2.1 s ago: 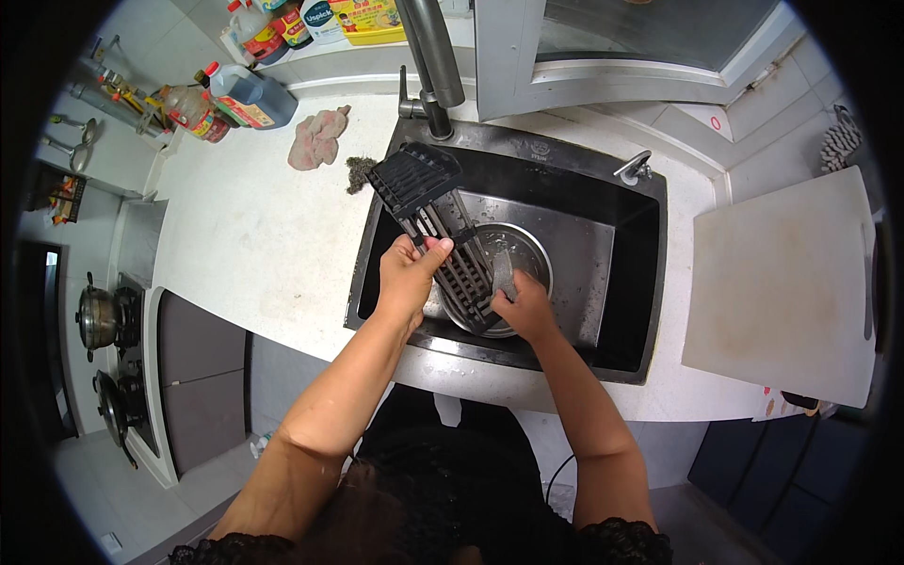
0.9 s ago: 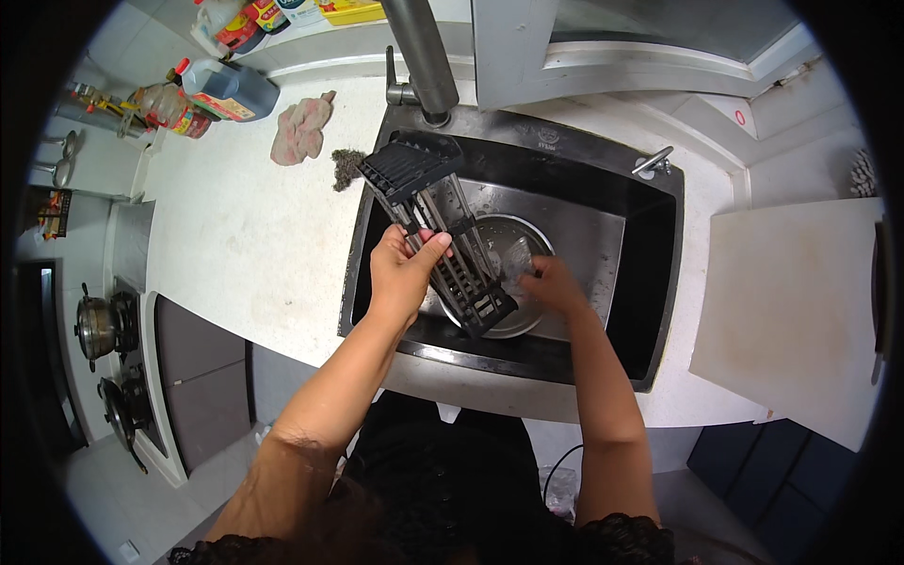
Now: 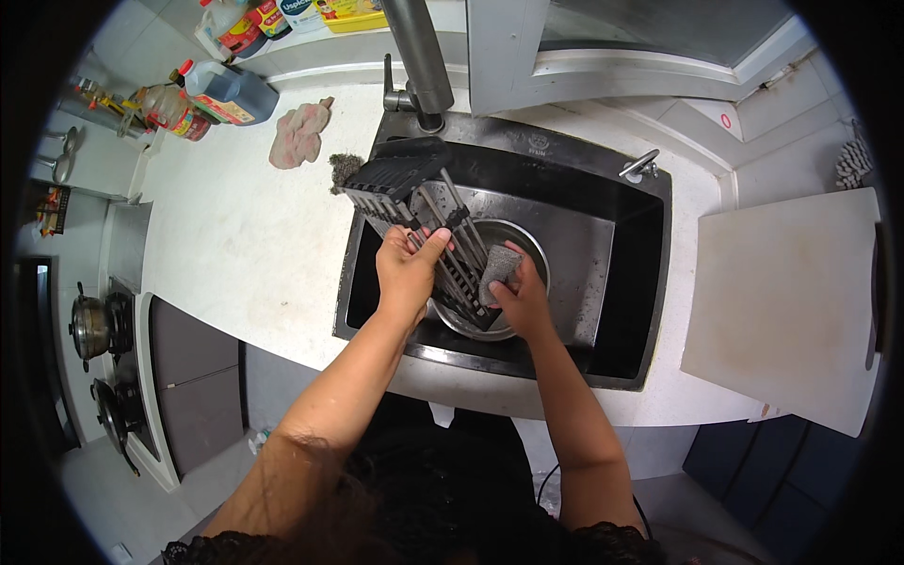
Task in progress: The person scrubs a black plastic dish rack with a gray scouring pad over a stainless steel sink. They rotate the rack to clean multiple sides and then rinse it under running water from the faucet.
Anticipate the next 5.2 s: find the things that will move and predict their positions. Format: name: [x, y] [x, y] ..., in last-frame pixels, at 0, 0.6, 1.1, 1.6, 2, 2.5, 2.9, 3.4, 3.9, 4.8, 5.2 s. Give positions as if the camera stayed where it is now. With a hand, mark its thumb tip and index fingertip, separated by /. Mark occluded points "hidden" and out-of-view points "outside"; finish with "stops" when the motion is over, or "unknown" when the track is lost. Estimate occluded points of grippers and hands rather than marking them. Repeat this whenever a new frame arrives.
black dish rack with metal rods: [427, 226] [448, 232] [443, 228] [437, 227] [449, 221] [410, 211] [408, 206] [418, 210] [431, 224] [402, 225] [400, 235]
gray scouring pad: [499, 271] [503, 289] [490, 292] [491, 280] [490, 275] [504, 284] [495, 260] [495, 276] [497, 285] [488, 286] [484, 287]
left hand: [443, 230]/[430, 234] [463, 252]/[452, 244] [458, 262]/[447, 250] [455, 266]/[444, 251] [458, 265]/[447, 250] [433, 259]/[419, 249] [436, 249]/[422, 240] [452, 257]/[436, 249] [461, 280]/[448, 270] [435, 267]/[424, 266] [448, 269]/[438, 268]
right hand: [492, 287]/[494, 259] [494, 303]/[494, 275] [488, 301]/[490, 277] [491, 291]/[486, 274] [490, 288]/[486, 274] [507, 295]/[506, 286] [495, 275]/[500, 267] [491, 279]/[500, 276] [494, 293]/[506, 292] [509, 289]/[513, 289] [488, 292]/[487, 283]

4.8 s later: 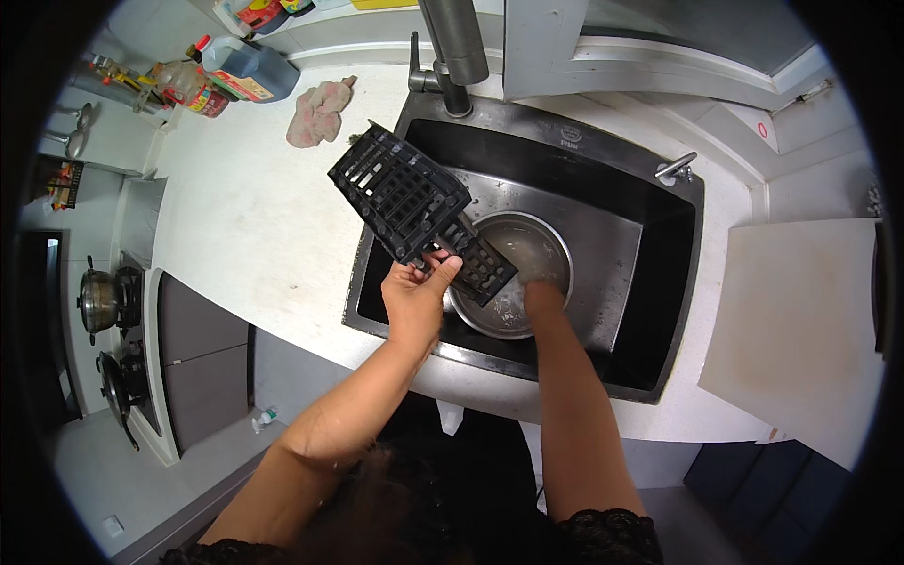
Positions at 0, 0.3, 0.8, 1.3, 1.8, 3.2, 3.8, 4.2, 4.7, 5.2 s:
left hand: [454, 260]/[442, 258] [468, 263]/[457, 261] [469, 263]/[461, 261] [476, 270]/[469, 269] [470, 271]/[460, 269] [481, 278]/[473, 272] [454, 259]/[445, 260] [463, 254]/[454, 254] [468, 265]/[455, 266] [465, 264]/[452, 264]
right hand: [529, 286]/[532, 286] [508, 289]/[507, 279] [507, 267]/[512, 261] [499, 276]/[507, 269] [497, 279]/[502, 270] [497, 284]/[506, 281] [511, 291]/[515, 285] [503, 281]/[512, 273] [497, 275]/[505, 269] [496, 271]/[492, 269]

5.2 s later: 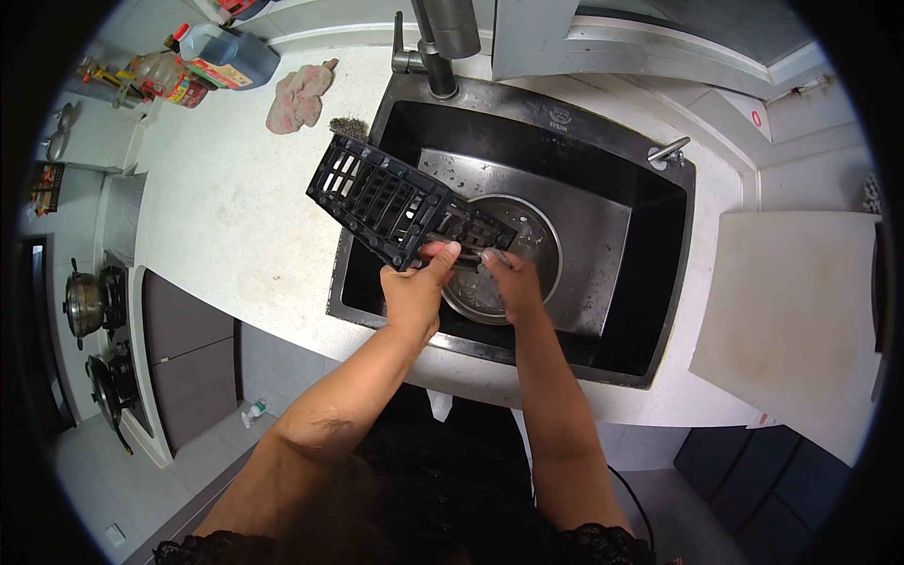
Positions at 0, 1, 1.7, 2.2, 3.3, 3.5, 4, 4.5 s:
black dish rack with metal rods: [405, 212] [406, 213] [404, 217] [405, 217] [425, 206] [414, 218] [435, 258] [455, 227]
gray scouring pad: [493, 256] [486, 253] [490, 254] [498, 261] [468, 295] [454, 300] [485, 301] hidden
left hand: [455, 249]/[441, 249] [445, 237]/[431, 242] [447, 245]/[437, 249] [443, 244]/[433, 249] [398, 252]/[394, 237] [385, 257]/[389, 266] [385, 271]/[398, 259] [417, 250]/[430, 241]
right hand: [485, 255]/[480, 254] [485, 253]/[491, 246] [494, 248]/[499, 248] [500, 261]/[501, 265] [452, 275]/[448, 278] [435, 281]/[435, 284] [455, 287]/[459, 281] [458, 263]/[468, 258]

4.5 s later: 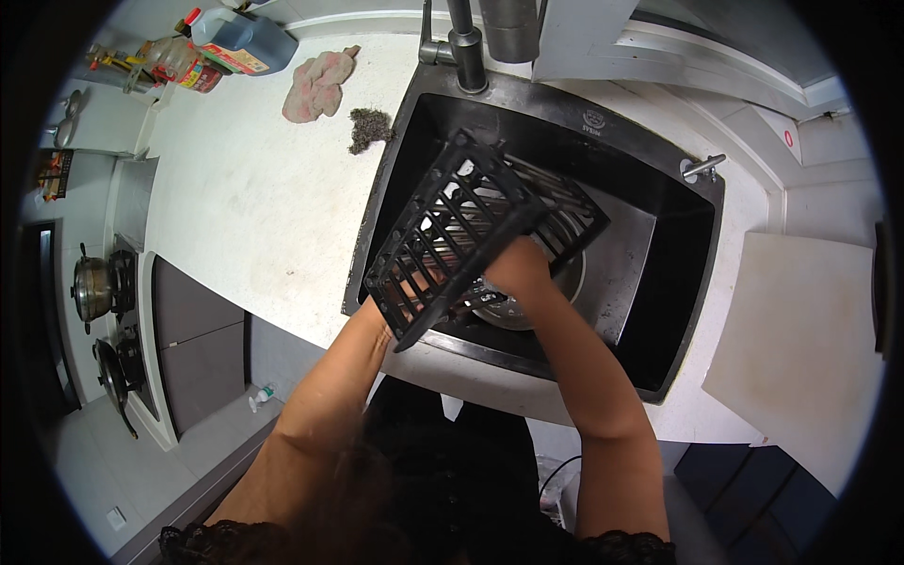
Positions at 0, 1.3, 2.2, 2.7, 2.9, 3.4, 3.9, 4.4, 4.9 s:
black dish rack with metal rods: [480, 229] [462, 218] [467, 227] [483, 242] [482, 247] [486, 252] [444, 215] [454, 219] [443, 226]
gray scouring pad: hidden [476, 248] hidden hidden hidden hidden hidden [500, 231] [504, 240]
left hand: [441, 253]/[454, 243] [427, 232]/[437, 220] [438, 254]/[446, 239] [451, 270]/[459, 254] [448, 278]/[456, 262] [447, 278]/[455, 261] [392, 249]/[410, 232] [430, 257]/[446, 241] [429, 268]/[442, 249]
right hand: [482, 266]/[492, 260] [480, 248]/[484, 248] [499, 273]/[485, 271] [488, 268]/[484, 262] [486, 280]/[485, 275] [513, 285]/[506, 278] [527, 277]/[528, 272] [496, 235]/[504, 239] [495, 239]/[497, 243]

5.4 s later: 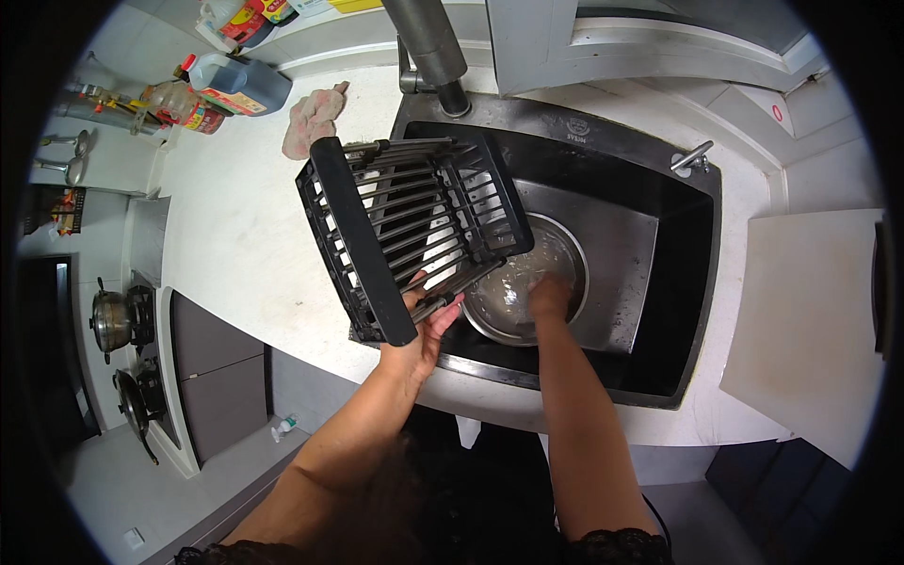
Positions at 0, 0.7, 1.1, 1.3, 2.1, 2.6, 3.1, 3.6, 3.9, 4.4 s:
black dish rack with metal rods: [412, 229] [424, 241] [420, 240] [412, 237] [399, 247] [404, 276] [421, 266] [428, 258] [432, 250] [442, 251]
gray scouring pad: [537, 282] [478, 249] [493, 256] [467, 245] [441, 259] [455, 254] [572, 260] [545, 254] [476, 239] [469, 248]
left hand: [414, 284]/[425, 271] [432, 267]/[454, 274] [447, 261]/[465, 274] [458, 276]/[467, 283] [460, 299]/[459, 309] [440, 330]/[386, 298] [394, 293]/[386, 287] [402, 274]/[390, 267] [420, 268]/[406, 256] [429, 268]/[417, 255]
right hand: [526, 286]/[538, 285] [482, 277]/[486, 265] [490, 267]/[494, 258] [469, 270]/[474, 261] [434, 264]/[439, 248] [438, 278]/[443, 270] [577, 247]/[570, 253] [545, 259]/[542, 256] [496, 253]/[488, 237] [485, 220]/[479, 212]

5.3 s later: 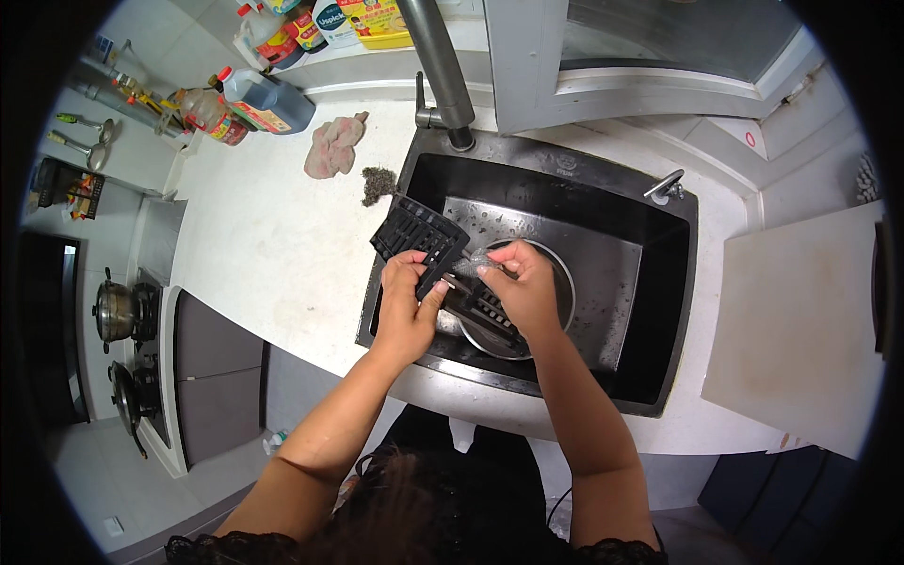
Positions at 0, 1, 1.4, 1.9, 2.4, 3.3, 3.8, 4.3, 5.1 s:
black dish rack with metal rods: [446, 273] [460, 273] [475, 269] [473, 262] [421, 258] [461, 262] [436, 264] [438, 262] [498, 280]
gray scouring pad: [480, 264] [516, 267] [518, 282] [509, 307] [551, 286] [447, 307] [550, 296] [538, 321] [483, 254]
left hand: [440, 284]/[431, 274] [405, 269]/[405, 268] [357, 227]/[383, 246] [414, 285]/[405, 246] [378, 310]/[356, 250] [420, 298]/[404, 277] [393, 300]/[378, 287] [391, 293]/[385, 276] [453, 316]/[448, 292]
right hand: [478, 265]/[486, 259] [509, 272]/[510, 258] [518, 286]/[510, 275] [517, 312]/[507, 305] [547, 284]/[550, 274] [467, 328]/[458, 318] [561, 293]/[561, 287] [540, 325]/[538, 317] [490, 253]/[491, 239]

